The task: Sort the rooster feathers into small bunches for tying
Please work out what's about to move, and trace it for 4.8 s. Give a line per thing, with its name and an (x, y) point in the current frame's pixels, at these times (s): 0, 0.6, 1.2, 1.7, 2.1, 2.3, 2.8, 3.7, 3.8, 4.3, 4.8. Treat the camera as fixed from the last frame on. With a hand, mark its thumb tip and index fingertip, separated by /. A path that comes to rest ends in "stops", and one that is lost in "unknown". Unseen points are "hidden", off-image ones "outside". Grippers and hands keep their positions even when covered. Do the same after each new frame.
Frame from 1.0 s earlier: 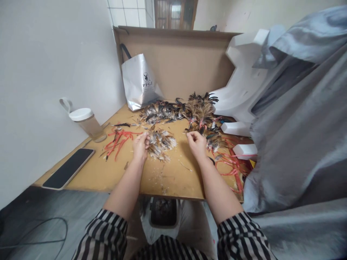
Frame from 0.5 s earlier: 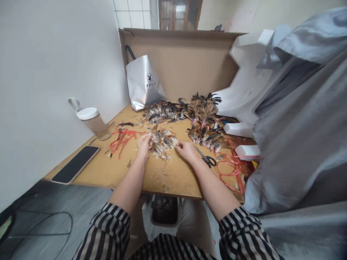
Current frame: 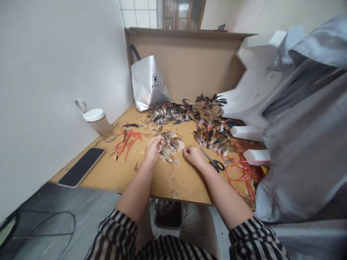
small bunch of brown rooster feathers: (160, 133) (158, 132) (179, 145) (180, 146) (180, 147) (172, 138) (166, 137) (168, 137) (169, 137) (173, 141) (174, 141)
left hand: (161, 137)/(163, 138) (156, 135)/(158, 138) (177, 146)/(177, 147) (181, 151)/(182, 153) (180, 151)/(180, 152) (173, 142)/(172, 142) (165, 139)/(164, 139) (167, 140)/(167, 140) (168, 141)/(168, 141) (173, 145)/(173, 146) (174, 147)/(173, 147)
right hand: (186, 152)/(185, 154) (185, 152)/(185, 154) (184, 145)/(184, 146) (182, 147)/(181, 148) (184, 145)/(183, 146) (191, 140)/(191, 141) (182, 144)/(182, 146) (181, 142)/(182, 143) (180, 140)/(181, 141) (177, 141)/(177, 143) (176, 142)/(176, 144)

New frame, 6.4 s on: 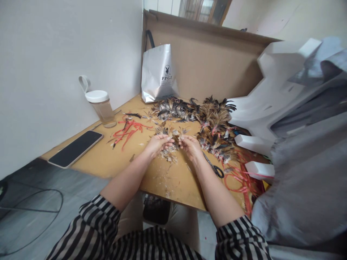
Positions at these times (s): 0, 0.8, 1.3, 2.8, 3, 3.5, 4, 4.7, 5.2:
left hand: (172, 138)/(171, 139) (174, 141)/(172, 141) (174, 140)/(172, 139) (176, 142)/(175, 143) (175, 140)/(173, 141) (175, 141)/(174, 141) (174, 141)/(174, 140) (175, 143)/(175, 143) (177, 144)/(176, 144)
right hand: (181, 138)/(181, 138) (174, 141)/(175, 142) (177, 139)/(177, 141) (175, 140)/(176, 139) (180, 141)/(179, 135) (179, 145)/(179, 147) (178, 141)/(177, 141) (177, 138)/(178, 140) (176, 139)/(178, 143)

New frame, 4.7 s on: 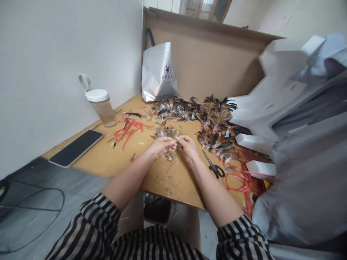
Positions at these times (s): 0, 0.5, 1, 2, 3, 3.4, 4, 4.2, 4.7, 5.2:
right hand: (177, 138)/(179, 139) (176, 138)/(179, 142) (175, 138)/(177, 140) (184, 136)/(183, 134) (184, 142)/(184, 143) (184, 138)/(187, 141) (176, 138)/(179, 140) (176, 139)/(179, 141) (176, 138)/(181, 141) (185, 138)/(185, 140)

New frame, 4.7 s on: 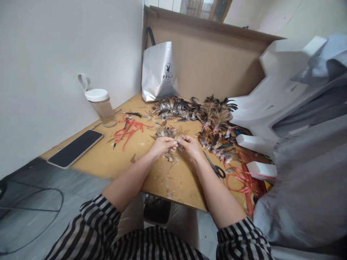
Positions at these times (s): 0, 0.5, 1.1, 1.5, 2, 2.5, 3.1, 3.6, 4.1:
right hand: (177, 139)/(181, 142) (185, 138)/(186, 141) (184, 148)/(186, 151) (185, 147)/(185, 148) (187, 146)/(186, 147) (186, 145)/(186, 145) (181, 141)/(181, 140) (176, 141)/(178, 141) (177, 140)/(180, 142)

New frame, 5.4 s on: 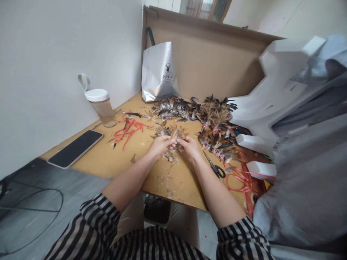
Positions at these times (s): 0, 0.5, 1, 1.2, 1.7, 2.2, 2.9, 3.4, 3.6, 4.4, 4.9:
right hand: (177, 139)/(180, 142) (178, 140)/(180, 142) (175, 143)/(175, 139) (175, 143)/(174, 139) (176, 143)/(175, 140) (178, 139)/(179, 141) (187, 144)/(187, 145) (186, 142)/(186, 143) (185, 138)/(187, 138) (178, 138)/(179, 139) (177, 138)/(179, 140)

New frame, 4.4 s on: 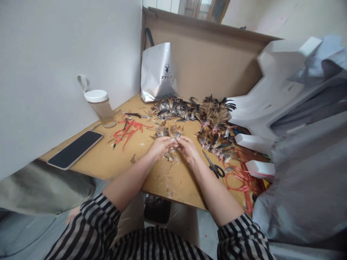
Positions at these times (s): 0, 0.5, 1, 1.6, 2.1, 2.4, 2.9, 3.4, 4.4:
right hand: (177, 138)/(178, 139) (177, 139)/(178, 140) (184, 135)/(183, 137) (185, 144)/(183, 142) (184, 145)/(182, 143) (185, 141)/(184, 142) (185, 143)/(184, 144) (187, 144)/(186, 146) (184, 145)/(185, 148)

